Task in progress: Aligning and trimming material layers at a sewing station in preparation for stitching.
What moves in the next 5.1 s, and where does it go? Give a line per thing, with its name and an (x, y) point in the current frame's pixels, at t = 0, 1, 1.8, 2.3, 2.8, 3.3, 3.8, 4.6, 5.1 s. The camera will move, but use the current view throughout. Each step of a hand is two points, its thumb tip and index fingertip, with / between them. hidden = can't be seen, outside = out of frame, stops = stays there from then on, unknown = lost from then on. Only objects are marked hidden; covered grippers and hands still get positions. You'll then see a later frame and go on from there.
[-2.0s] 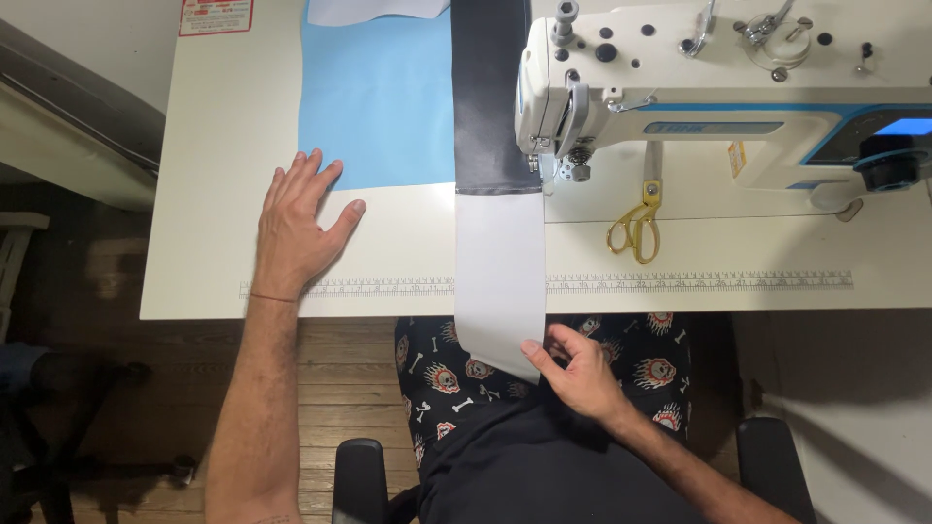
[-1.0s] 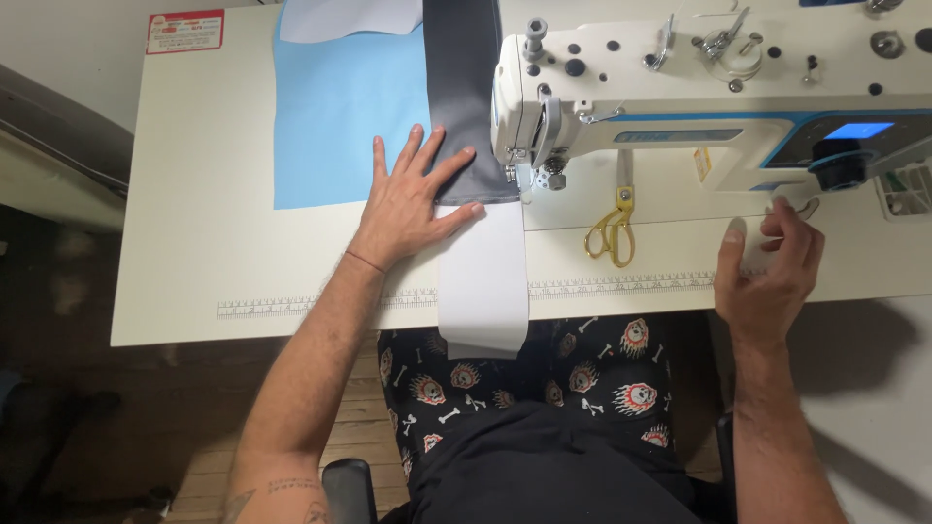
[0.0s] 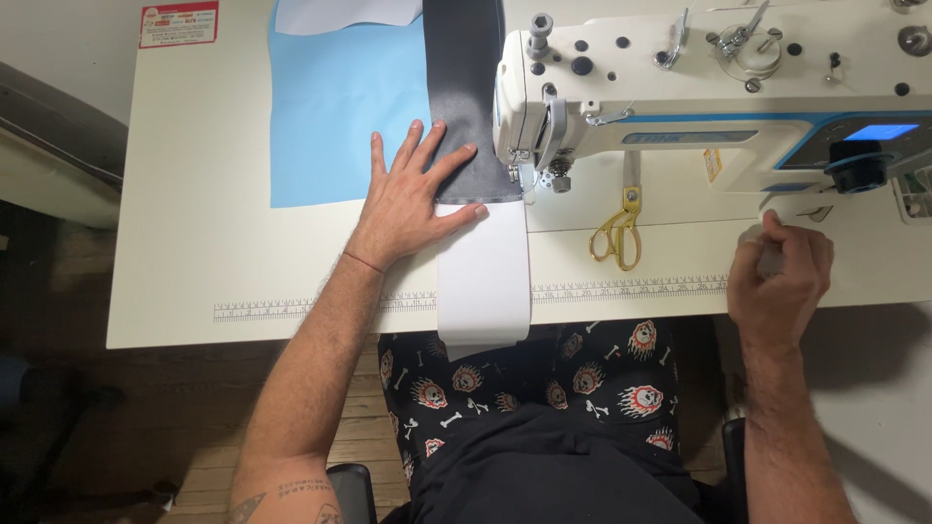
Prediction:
blue, black and white sewn fabric panel: (399, 124) (401, 124) (400, 115) (401, 123) (401, 123) (401, 122) (397, 155) (406, 301) (414, 297)
sewing machine reverse lever: (763, 242) (808, 197) (816, 205) stops
left hand: (484, 211)/(475, 148) (485, 212)/(476, 148) (486, 210)/(477, 144) (328, 226)/(315, 190) (315, 229)/(309, 186) (304, 241)/(298, 194) (343, 323)/(315, 253) (531, 444)/(508, 412) (481, 203)/(495, 207)
right hand: (764, 241)/(763, 222) (761, 246)/(810, 204) (785, 246)/(829, 226) unknown

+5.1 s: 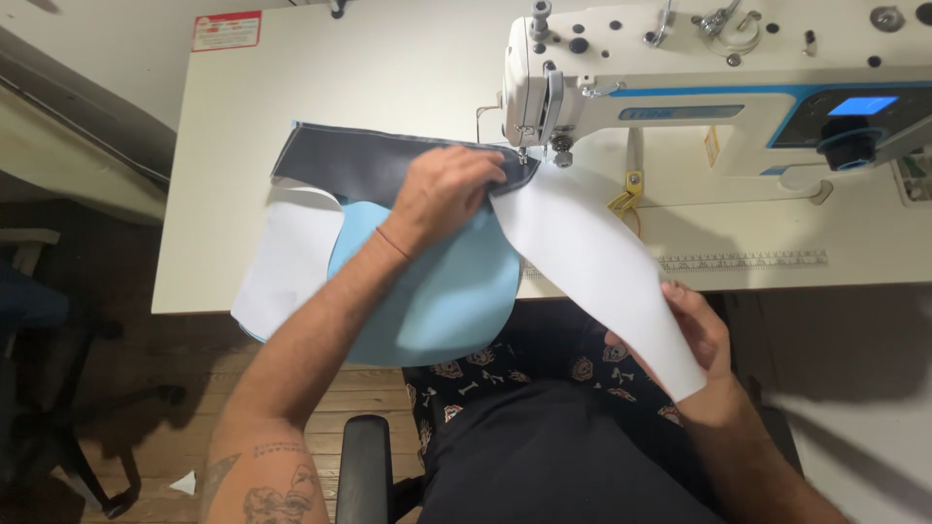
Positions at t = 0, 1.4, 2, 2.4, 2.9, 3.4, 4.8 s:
blue, black and white sewn fabric panel: (422, 262) (401, 243) (403, 241) (403, 249) (406, 263) (409, 271) (411, 242)
left hand: (486, 178)/(498, 180) (469, 158)/(484, 153) (472, 145)/(491, 140) (475, 157)/(490, 150) (474, 198)/(489, 192) (462, 200)/(519, 191) (561, 263)/(540, 179)
right hand: (670, 285)/(636, 284) (515, 319)/(505, 285) (501, 291)/(507, 238) (519, 317)/(517, 253) (531, 312)/(524, 251) (527, 315)/(533, 265) (526, 317)/(550, 276)

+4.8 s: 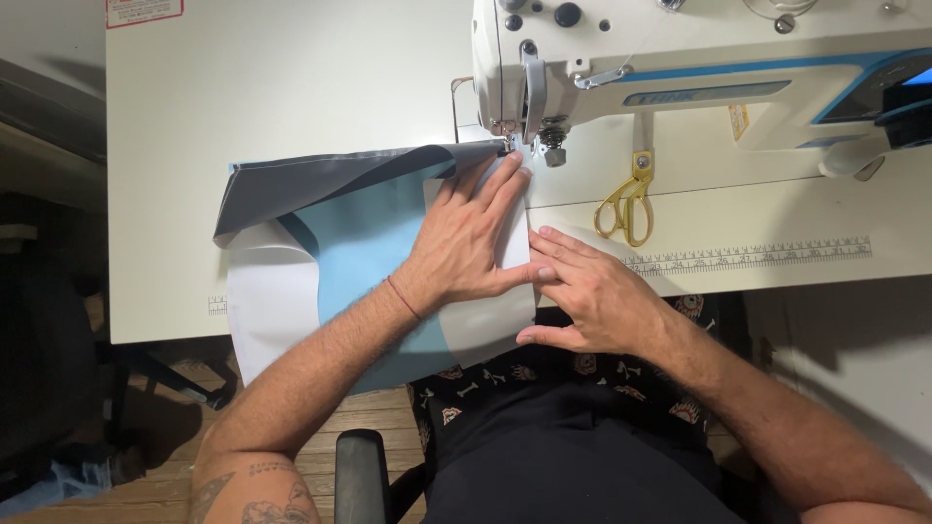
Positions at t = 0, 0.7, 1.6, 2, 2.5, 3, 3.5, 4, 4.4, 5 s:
left hand: (553, 277)/(526, 174) (535, 251)/(526, 173) (542, 272)/(519, 176) (547, 274)/(510, 171) (539, 279)/(513, 170) (534, 269)/(510, 173) (534, 270)/(510, 174) (532, 270)/(507, 169) (541, 274)/(510, 175) unknown
right hand: (515, 339)/(542, 287) (531, 179)/(508, 160) (535, 194)/(514, 161) (533, 196)/(512, 160) (525, 198)/(515, 157) (527, 199)/(513, 160) (526, 200)/(512, 159) (527, 203)/(515, 168) (527, 365)/(537, 323) (518, 396)/(512, 402)

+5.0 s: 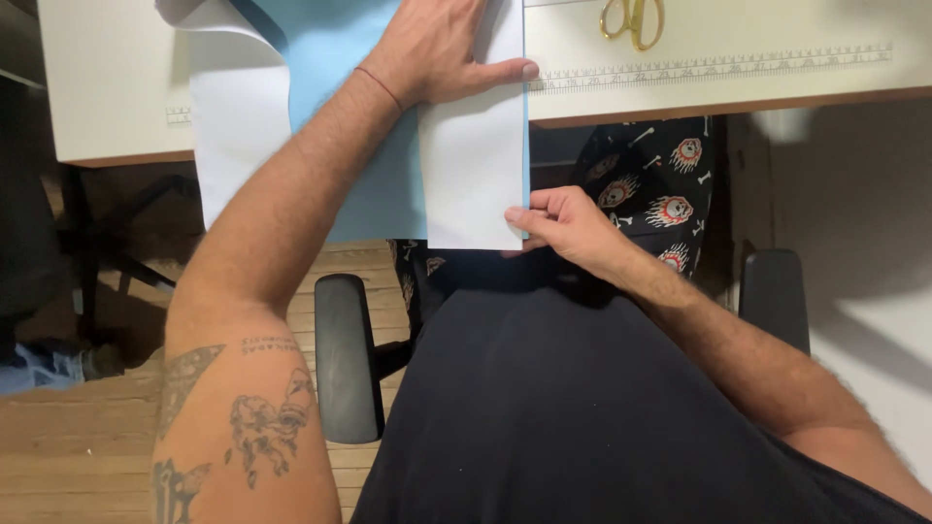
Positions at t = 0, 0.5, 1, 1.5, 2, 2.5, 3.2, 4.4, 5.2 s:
blue, black and white sewn fabric panel: (361, 65) (361, 63) (355, 65) (353, 64) (355, 62) (357, 66) (355, 65) (355, 61) (345, 49)
right hand: (506, 215)/(498, 227) (515, 210)/(507, 233) (517, 206)/(509, 233) (518, 210)/(545, 233) (519, 216)/(548, 240) (522, 214)/(544, 239) (520, 208)/(551, 232) (523, 202)/(555, 225) outside

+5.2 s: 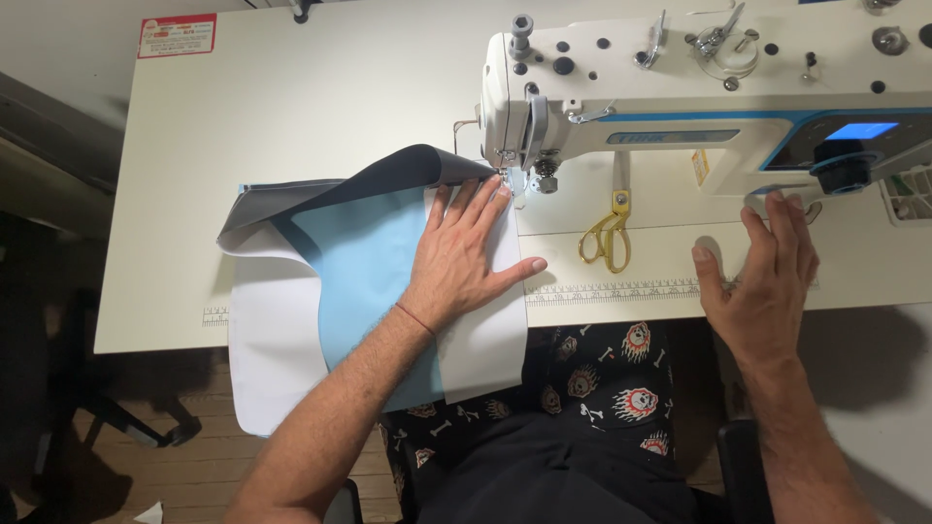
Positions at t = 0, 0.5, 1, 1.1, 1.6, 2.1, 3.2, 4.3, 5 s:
sewing machine reverse lever: (781, 201) (757, 232) (787, 199) (799, 200) stops
left hand: (542, 267)/(509, 190) (541, 264)/(508, 190) (539, 265)/(508, 193) (538, 265)/(507, 193) (537, 255)/(511, 196) (536, 252)/(514, 194) (518, 251)/(510, 190) stops
right hand: (703, 249)/(747, 218) (708, 254)/(731, 217) (699, 258)/(727, 229) (641, 305)/(654, 293) (515, 351)/(511, 361) (514, 354)/(509, 361) (510, 352)/(502, 358) (514, 353)/(508, 354) (510, 347)/(504, 347)

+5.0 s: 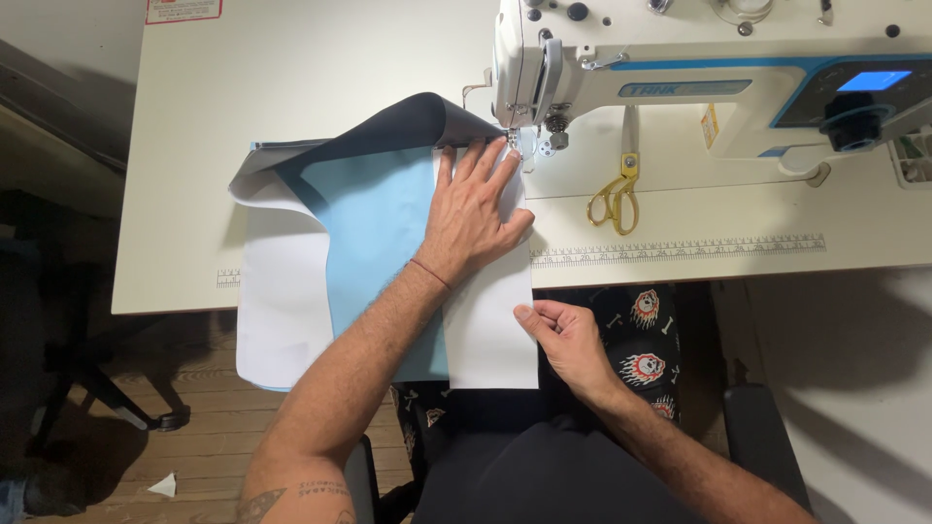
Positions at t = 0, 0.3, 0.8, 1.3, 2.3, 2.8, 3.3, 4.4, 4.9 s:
blue, black and white sewn fabric panel: (383, 239) (383, 237) (383, 236) (380, 232) (379, 231) (380, 223) (380, 220) (387, 214) (386, 212)
left hand: (523, 210)/(519, 156) (524, 210)/(520, 155) (521, 214)/(511, 166) (514, 208)/(505, 159) (519, 203)/(504, 140) (520, 197)/(503, 134) (525, 195)/(504, 131) (520, 156)/(505, 132) (520, 153)/(506, 132)

